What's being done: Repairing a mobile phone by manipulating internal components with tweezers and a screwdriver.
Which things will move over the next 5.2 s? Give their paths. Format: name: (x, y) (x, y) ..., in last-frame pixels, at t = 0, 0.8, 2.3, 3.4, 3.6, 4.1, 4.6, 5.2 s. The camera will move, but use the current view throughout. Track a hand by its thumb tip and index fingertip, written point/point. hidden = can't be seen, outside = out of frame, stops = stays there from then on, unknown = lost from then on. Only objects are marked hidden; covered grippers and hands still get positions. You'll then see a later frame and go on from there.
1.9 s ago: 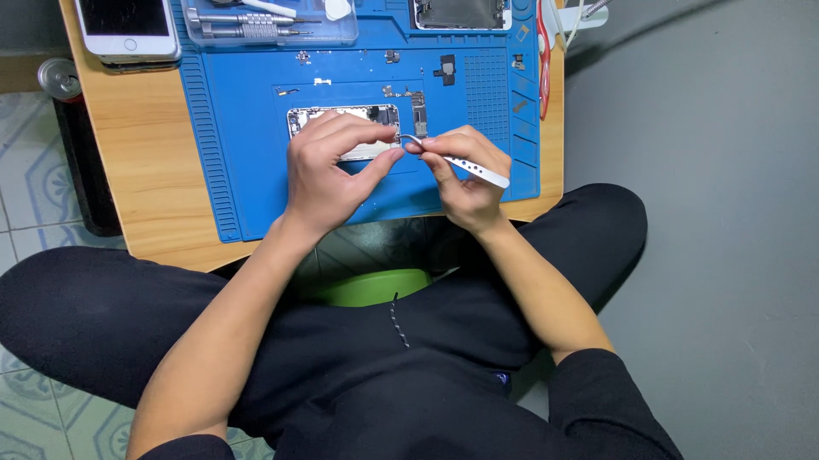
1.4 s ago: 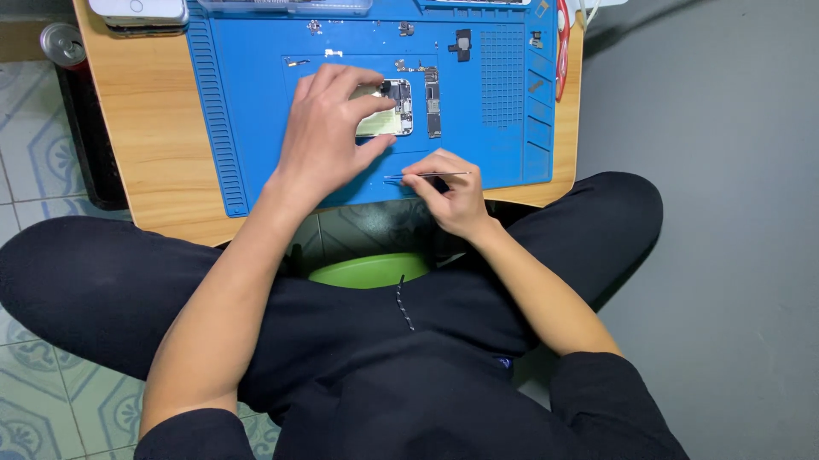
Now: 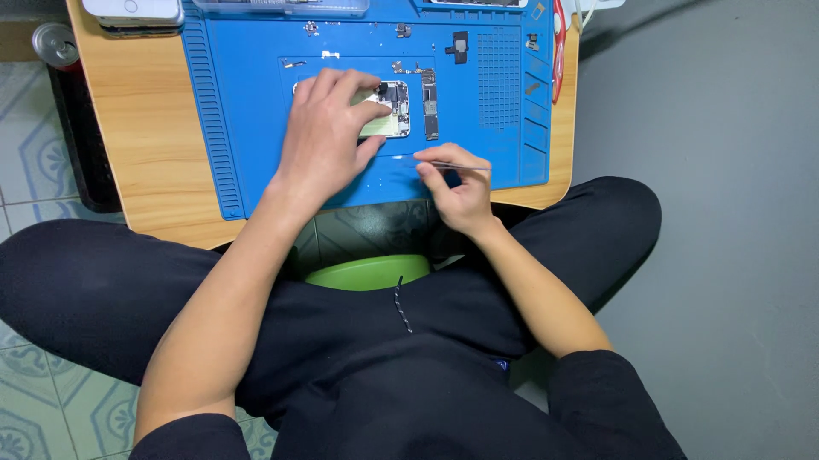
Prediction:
curved metal tweezers: (448, 165) (519, 58) (512, 68) stops
small blue screwdriver: hidden hidden outside (452, 39) (449, 91) (435, 103) (421, 102) (418, 103)
left hand: (376, 135)/(382, 112) (392, 133)/(390, 102) stops
right hand: (418, 167)/(417, 158) (515, 63)/(514, 39) outside (444, 44)/(447, 21) (444, 91)/(444, 64) (426, 107)/(433, 82) (420, 107)/(430, 84) (413, 112)/(426, 91)

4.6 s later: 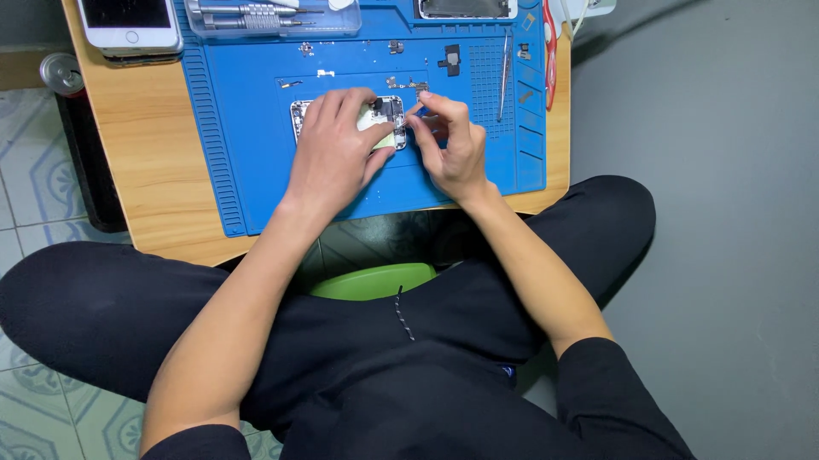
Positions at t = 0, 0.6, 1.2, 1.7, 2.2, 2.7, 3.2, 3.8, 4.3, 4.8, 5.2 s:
small blue screwdriver: (415, 111) (411, 112) (401, 117) (403, 120) (404, 114) (409, 114) (405, 114) (416, 108) (434, 107) (433, 108) (442, 98)
left hand: (389, 145)/(387, 130) (387, 145)/(384, 122) (386, 144)/(386, 112) (386, 143)/(387, 112) (386, 145)/(386, 112) (386, 144)/(386, 112) (387, 145)/(387, 121) (387, 146)/(387, 118) (400, 140)/(397, 133) stops
right hand: (414, 116)/(422, 94) (407, 121)/(419, 100) (407, 125)/(402, 106) (398, 126)/(399, 111) (407, 122)/(402, 100) (403, 120)/(408, 94) (400, 117)/(400, 95) (413, 110)/(419, 82) (435, 109)/(456, 72) (430, 110)/(451, 74) (461, 93)/(467, 90)

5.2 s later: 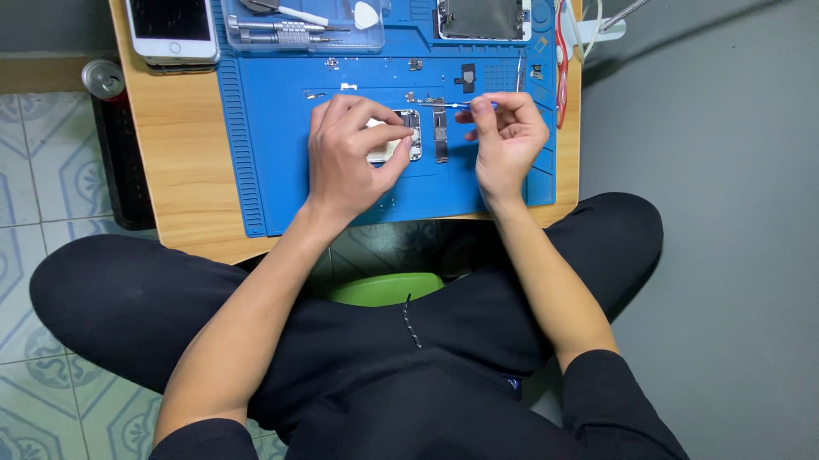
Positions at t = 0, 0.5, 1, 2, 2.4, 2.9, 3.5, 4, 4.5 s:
curved metal tweezers: (520, 80) (520, 80) (520, 80) (523, 78) (518, 80) (504, 103) (482, 110) stops
small blue screwdriver: (458, 105) outside outside outside outside outside hidden hidden hidden
right hand: (477, 99)/(483, 97) (347, 3)/outside outside (522, 66)/(533, 73) (513, 68)/(528, 57) (479, 106)/(479, 101) (459, 110)/(451, 119) stops

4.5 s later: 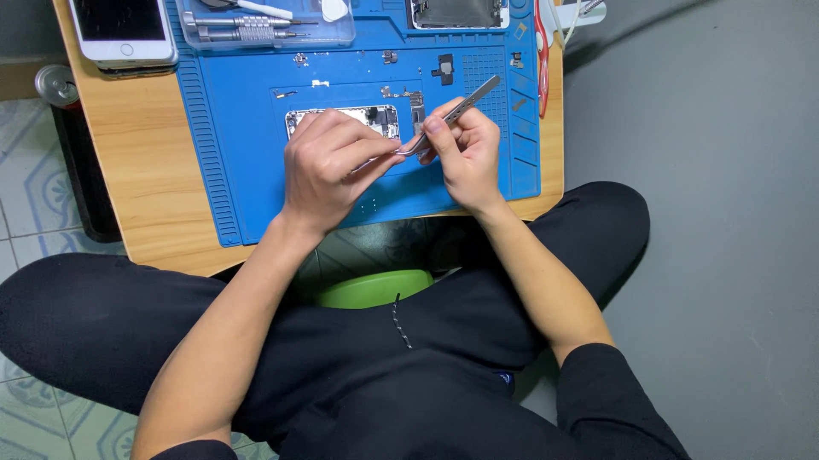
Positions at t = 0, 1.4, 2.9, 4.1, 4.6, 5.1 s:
curved metal tweezers: (454, 114) (429, 178) (435, 159) (413, 170) (412, 175) (430, 160)
left hand: (399, 145)/(396, 148) (362, 143)/(368, 128) (366, 153)/(372, 131) (366, 152)/(374, 126) (371, 147)/(372, 132) (378, 139)/(377, 137)
right hand: (430, 116)/(425, 127) (405, 181)/(403, 181) (409, 151)/(413, 141) (394, 151)/(396, 143) (389, 156)/(390, 146) (407, 155)/(412, 143)

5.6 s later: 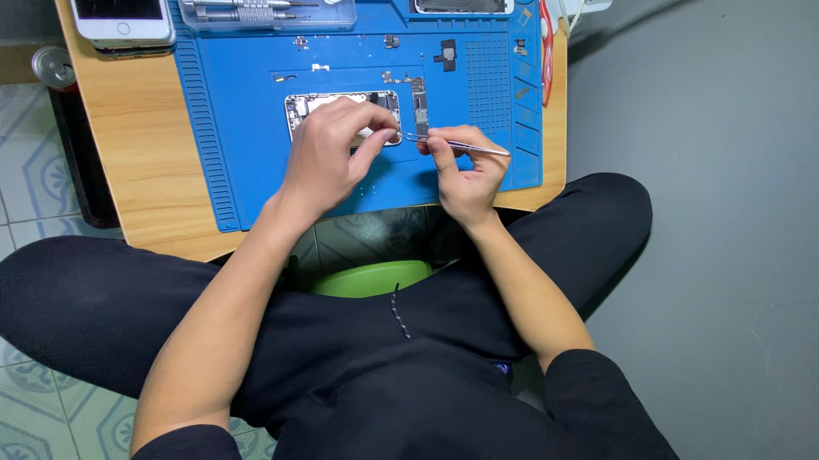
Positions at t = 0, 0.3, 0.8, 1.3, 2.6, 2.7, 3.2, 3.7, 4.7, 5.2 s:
curved metal tweezers: (461, 147) (457, 148) (392, 204) (392, 206) (398, 189) stops
tiny metal bracket: (408, 135) (404, 140) (364, 179) stops
left hand: (388, 128)/(394, 129) (386, 134)/(395, 133) (341, 124)/(346, 116) (347, 138)/(354, 122) (349, 142)/(359, 127) (349, 143)/(359, 127) (350, 143)/(360, 129) (351, 144)/(361, 129) stops
right hand: (424, 135)/(424, 134) (423, 136)/(420, 139) (376, 193)/(378, 188) (377, 193)/(377, 188) (382, 186)/(381, 182) stops

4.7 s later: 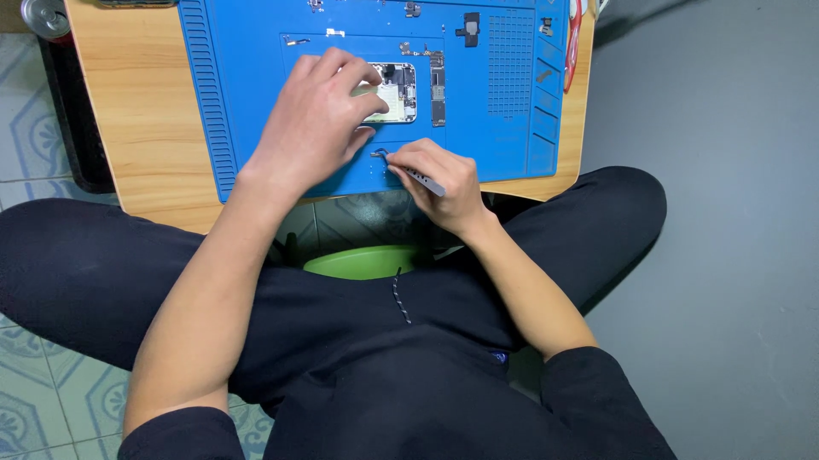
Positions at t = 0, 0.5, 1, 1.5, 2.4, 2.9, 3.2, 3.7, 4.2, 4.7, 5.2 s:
curved metal tweezers: (416, 175) (416, 174) (511, 93) (536, 56) (516, 33) (519, 53) stops
small blue screwdriver: hidden hidden hidden hidden hidden outside outside outside (442, 91) (433, 97) (425, 96)
left hand: (363, 124)/(374, 108) (368, 125)/(375, 108) (391, 125)/(394, 94) (387, 123)/(393, 95) (389, 126)/(389, 88) (386, 125)/(389, 92) (388, 124)/(383, 101) (388, 122)/(393, 92) (390, 123)/(395, 101) stops
right hand: (394, 166)/(390, 159) (395, 168)/(392, 160) (493, 92)/(505, 66) (533, 55)/(543, 36) (515, 32)/(521, 33) outside outside outside (436, 89)/(448, 76) (426, 99)/(443, 76) (419, 106)/(438, 81)

